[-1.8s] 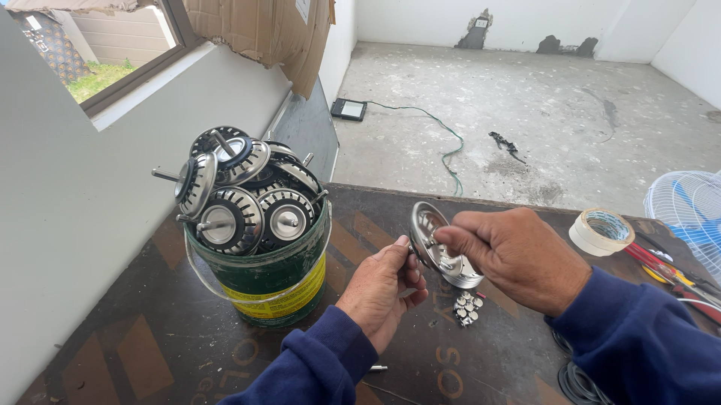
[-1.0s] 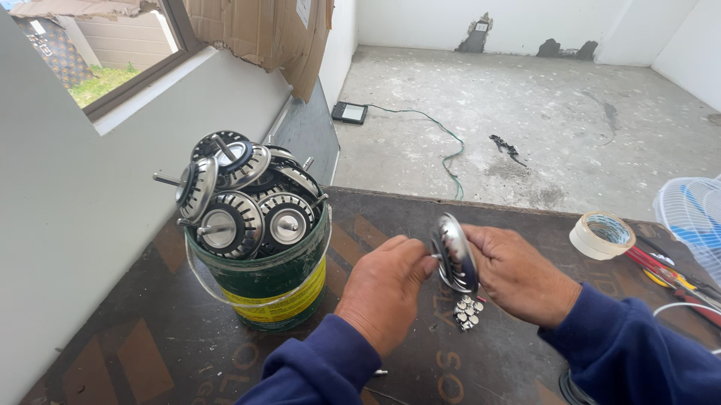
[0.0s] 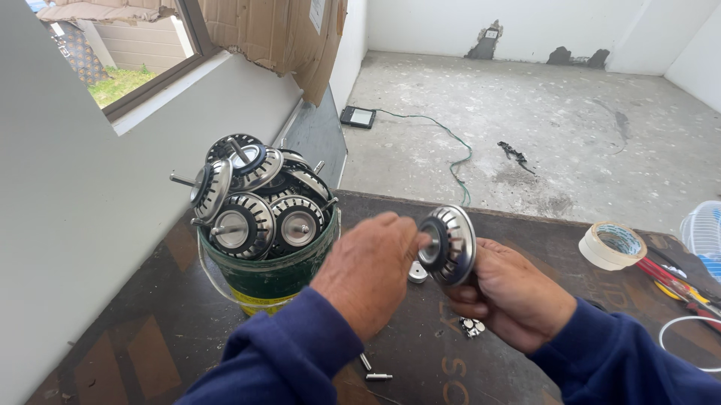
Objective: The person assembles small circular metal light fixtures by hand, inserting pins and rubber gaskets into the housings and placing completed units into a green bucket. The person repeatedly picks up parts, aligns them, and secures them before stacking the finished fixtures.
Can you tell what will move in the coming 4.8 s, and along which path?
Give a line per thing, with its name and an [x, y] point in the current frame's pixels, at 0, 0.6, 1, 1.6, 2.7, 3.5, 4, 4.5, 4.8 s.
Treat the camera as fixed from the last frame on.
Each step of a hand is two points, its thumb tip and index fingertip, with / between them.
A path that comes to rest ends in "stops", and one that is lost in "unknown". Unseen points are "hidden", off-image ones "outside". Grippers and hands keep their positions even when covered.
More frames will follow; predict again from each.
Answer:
round slotted steel fixture with gasket and pin: [448, 244] [333, 187] [307, 198] [321, 204] [308, 195] stops
round slotted steel fixture housing: hidden hidden hidden hidden [471, 266] [431, 306] [433, 310] [426, 319] [430, 318]
left hand: [426, 236]/[402, 257] [333, 153]/[311, 170] [314, 172]/[298, 169] [331, 193]/[321, 182] [429, 210]/[422, 240] [420, 270]/[428, 269] [406, 283]/[447, 277] [397, 291]/[435, 281] [400, 287]/[438, 279]
right hand: [447, 239]/[439, 263] [390, 203]/[368, 222] [388, 230]/[373, 240] [374, 236]/[363, 243] [478, 289]/[477, 283] [472, 296]/[453, 301] [570, 340]/[576, 314] [577, 360]/[594, 326] [526, 302]/[531, 266]

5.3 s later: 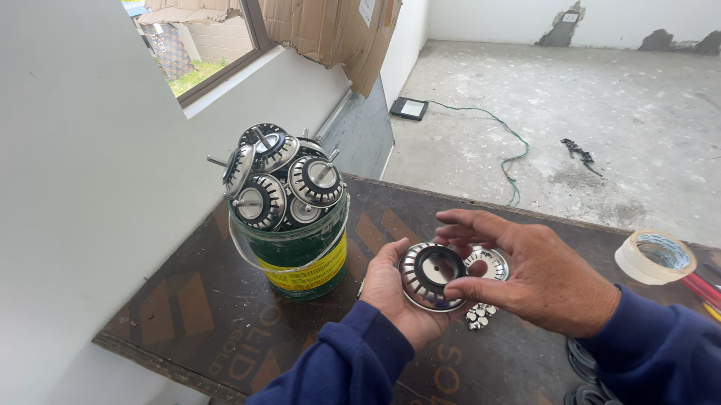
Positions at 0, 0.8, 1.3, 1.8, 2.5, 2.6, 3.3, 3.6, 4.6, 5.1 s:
round slotted steel fixture housing: [433, 276] [362, 307] [366, 296] [425, 252] [430, 251] [430, 252] [435, 253] [417, 255] [368, 282] [374, 282]
black rubber ring gasket: [438, 268] [362, 300] [367, 287] [427, 242] [432, 240] [431, 241] [435, 243] [415, 245] [367, 272] [373, 271]
small round metal washer disc: [429, 255] [429, 255] [420, 249] [446, 202] [432, 238] [431, 239] [435, 239] [414, 243] [364, 266] [373, 266]
left hand: [408, 248]/[456, 242] [331, 278]/[364, 265] [334, 269]/[368, 257] [394, 224]/[437, 221] [397, 221]/[452, 215] [402, 218]/[450, 214] [418, 208]/[440, 214] [397, 215]/[418, 218] [338, 248]/[373, 243] [346, 247]/[385, 243]
right hand: [445, 296]/[434, 218] [440, 267]/[426, 244] [421, 261]/[410, 237] [442, 224]/[438, 194] [442, 271]/[434, 206] [438, 272]/[431, 207] [445, 271]/[443, 255] [458, 240]/[456, 221] [429, 316]/[405, 302] [428, 332]/[431, 315]

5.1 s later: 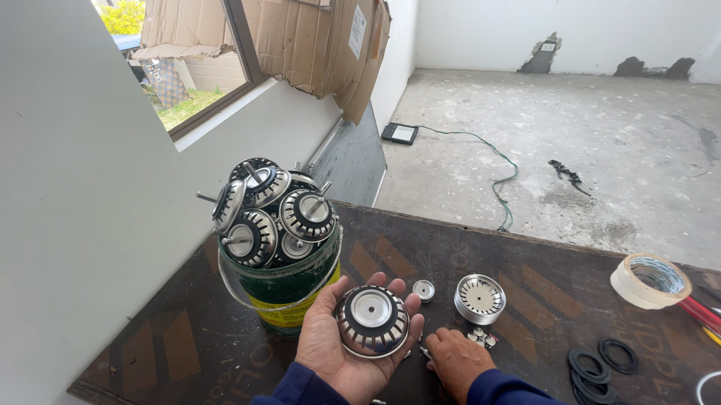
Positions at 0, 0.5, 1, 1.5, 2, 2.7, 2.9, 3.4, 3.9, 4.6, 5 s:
round slotted steel fixture housing: [372, 321] [390, 298] [406, 292] [424, 286] [425, 302] [466, 245] [441, 256] [397, 261] [399, 271] [390, 274] [408, 273]
black rubber ring gasket: [371, 309] [390, 287] [412, 284] [429, 280] [433, 294] hidden hidden hidden hidden hidden hidden
small round metal washer disc: [371, 308] [390, 287] [412, 284] [431, 279] [436, 293] hidden hidden hidden hidden hidden hidden
short threaded metal pin: hidden [448, 242] [424, 283] [453, 272] [448, 291] [460, 253] [435, 265] [392, 270] [393, 275] [383, 278] [400, 277]
left hand: [342, 284]/[382, 278] [357, 263]/[399, 257] [375, 251]/[420, 248] [386, 259]/[437, 249] [396, 267]/[444, 263] [414, 222]/[431, 216] [407, 268]/[435, 286] [376, 271]/[391, 285] [379, 278]/[395, 291] [366, 277]/[389, 293] [375, 271]/[393, 295]
right hand: [430, 368]/[433, 350] [458, 260]/[454, 253] [438, 293]/[434, 278] [462, 286]/[454, 268] [450, 298]/[446, 282] [457, 283]/[449, 266] [437, 290]/[430, 278] [466, 325]/[461, 305] [483, 374]/[473, 353] [489, 374]/[491, 364] [475, 262]/[469, 251]

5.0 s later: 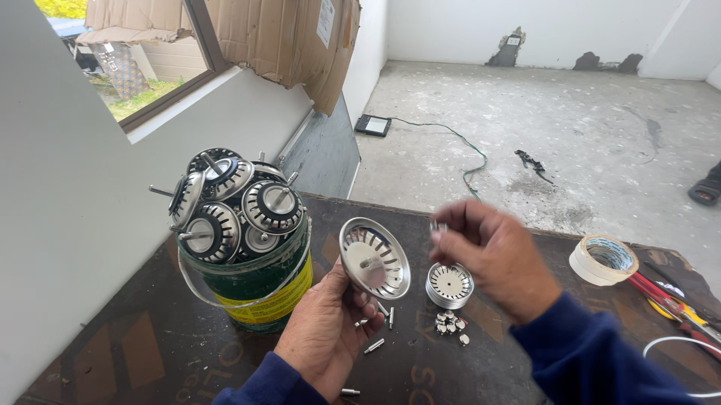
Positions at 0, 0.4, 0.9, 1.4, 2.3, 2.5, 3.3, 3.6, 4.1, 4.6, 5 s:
round slotted steel fixture housing: [374, 259] [396, 265] [409, 258] [415, 264] [410, 267] [411, 262] [406, 259] [403, 261] [408, 269] [422, 265] [429, 256]
black rubber ring gasket: hidden [380, 270] [394, 261] [392, 264] [387, 269] [391, 264] [387, 263] [385, 266] [391, 273] [408, 270] [411, 261]
short threaded metal pin: [366, 263] [373, 263] [383, 263] hidden hidden hidden hidden hidden [383, 274] [394, 271] [404, 268]
small shiny metal knob: [437, 228] [396, 264] hidden hidden [409, 265] [409, 263] [410, 257] [405, 259] [410, 268] hidden hidden
left hand: [341, 258]/[359, 281] [365, 255]/[378, 289] [363, 242]/[381, 281] [379, 250]/[403, 277] [373, 250]/[394, 281] [372, 249]/[394, 279] [368, 245]/[385, 281] [363, 248]/[382, 284] [376, 251]/[388, 291] [399, 267]/[407, 291] [400, 255]/[400, 287]
right hand: [440, 245]/[435, 235] [404, 278]/[392, 258] [420, 273]/[403, 251] [406, 245]/[427, 274] [412, 273]/[412, 263] [423, 270]/[424, 255] [406, 275]/[403, 239] [409, 276]/[409, 248] [411, 281]/[403, 254] [423, 254]/[426, 270] [438, 263]/[429, 249]

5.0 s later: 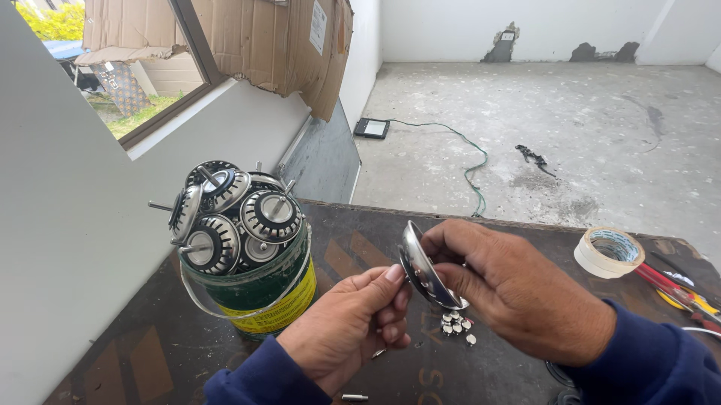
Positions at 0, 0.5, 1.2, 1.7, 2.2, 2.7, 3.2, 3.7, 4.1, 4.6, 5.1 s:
round slotted steel fixture housing: [427, 267] [440, 265] [431, 256] [457, 235] [394, 245] [245, 183] [269, 208] [269, 210] [273, 223] [241, 189] [254, 209]
black rubber ring gasket: [410, 272] [424, 271] [413, 259] [437, 238] [382, 234] [241, 172] [265, 199] [262, 203] [266, 218] [237, 184] [248, 204]
small round metal washer disc: hidden hidden hidden [434, 236] [380, 233] [240, 169] [265, 198] [260, 201] [266, 217] [237, 184] [247, 203]
short threaded metal pin: [403, 280] [415, 275] hidden hidden hidden [236, 171] hidden hidden hidden hidden hidden
left hand: [399, 266]/[400, 299] [404, 271]/[413, 305] [409, 252]/[422, 283] [430, 235]/[416, 251] [376, 216]/[356, 225] [246, 151]/[217, 157] [271, 182]/[246, 188] [270, 190]/[248, 185] [270, 210]/[252, 210] [241, 177]/[221, 178] [253, 201]/[234, 201]
right hand: [436, 273]/[427, 259] [442, 260]/[430, 265] [439, 252]/[429, 246] [449, 239]/[428, 255] [420, 259]/[409, 283] [395, 305]/[392, 324] [395, 313]/[393, 332] [396, 314]/[395, 335] [393, 315]/[394, 337] [396, 320]/[395, 338] [398, 321]/[399, 336]

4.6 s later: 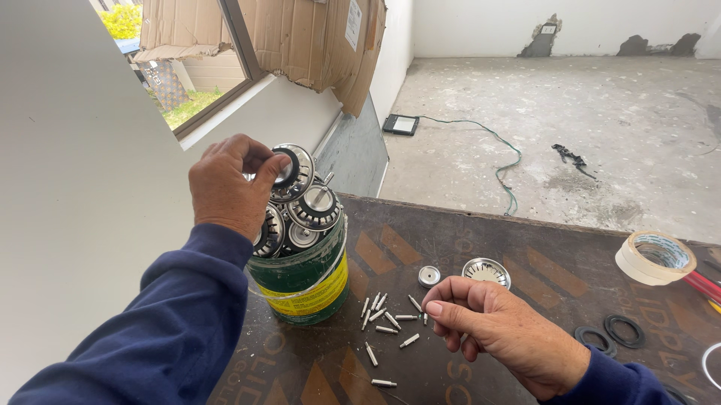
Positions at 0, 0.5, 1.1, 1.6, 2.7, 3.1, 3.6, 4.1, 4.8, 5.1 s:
round slotted steel fixture with gasket and pin: [314, 207] [314, 207] [314, 207] [411, 356] [385, 226] [359, 249] [301, 168] [299, 163] [271, 179] [274, 175]
round slotted steel fixture housing: [286, 172] [297, 191] [309, 201] [211, 206] [165, 205] [211, 188] [207, 173] [223, 174] [243, 162] [246, 164]
black rubber ring gasket: [283, 168] [291, 187] [306, 191] [196, 202] [155, 201] [198, 181] [196, 167] [212, 168] hidden hidden
small round metal washer disc: [283, 168] [290, 186] [306, 190] hidden hidden hidden hidden hidden hidden hidden
short threaded metal pin: hidden hidden hidden hidden [142, 198] [191, 177] [187, 163] [205, 164] hidden hidden
left hand: [286, 161]/[269, 162] [296, 184]/[279, 183] [298, 179]/[282, 180] [174, 184]/[173, 196] [131, 183]/[143, 192] [173, 163]/[184, 172] [174, 148]/[182, 155] [190, 150]/[199, 158] [209, 140]/[223, 146] [213, 141]/[228, 147]
right hand: [429, 301]/[427, 319] [432, 302]/[432, 318] [425, 334]/[426, 304] [436, 397]/[415, 333] [416, 243]/[415, 217] [400, 271]/[412, 243] [353, 177]/[376, 162] [352, 176]/[368, 159] [357, 190]/[356, 188] [367, 187]/[367, 186]

